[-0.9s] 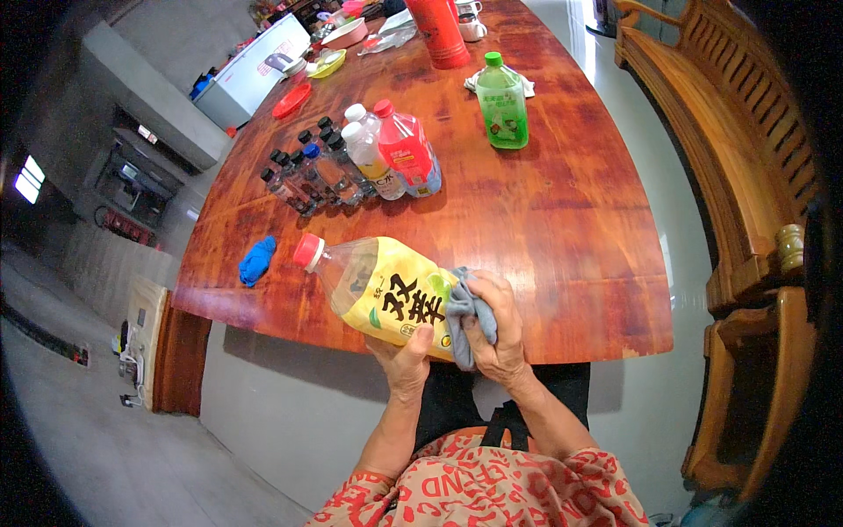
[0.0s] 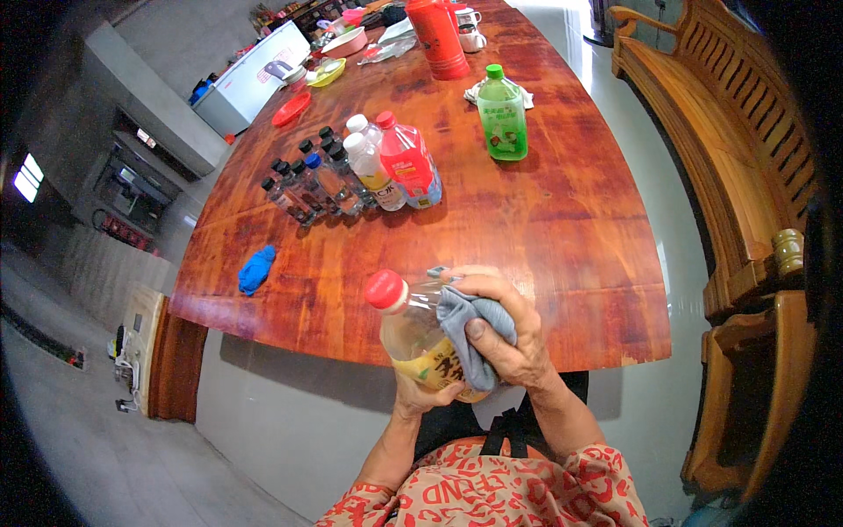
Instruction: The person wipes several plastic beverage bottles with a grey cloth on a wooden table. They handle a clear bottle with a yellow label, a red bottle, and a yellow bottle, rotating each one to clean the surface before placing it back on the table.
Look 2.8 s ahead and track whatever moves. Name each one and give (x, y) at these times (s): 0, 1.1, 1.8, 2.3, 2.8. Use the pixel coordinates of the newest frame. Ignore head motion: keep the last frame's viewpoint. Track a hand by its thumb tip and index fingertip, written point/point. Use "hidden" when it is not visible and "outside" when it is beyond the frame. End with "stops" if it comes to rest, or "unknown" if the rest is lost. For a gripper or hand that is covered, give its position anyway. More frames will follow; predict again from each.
large yellow-label bottle with red cap: (424, 340) (421, 350) (384, 303) (384, 306) (413, 305)
grey cloth: (472, 329) (481, 322) (484, 315) (471, 340) (477, 339)
left hand: (462, 388)/(435, 326) (416, 409)/(404, 339) (390, 340)/(390, 285) (391, 336)/(395, 294) (431, 328)/(402, 301)
right hand: (465, 329)/(456, 288) (471, 305)/(445, 287) (488, 305)/(486, 273) (474, 332)/(458, 318) (473, 352)/(482, 317)

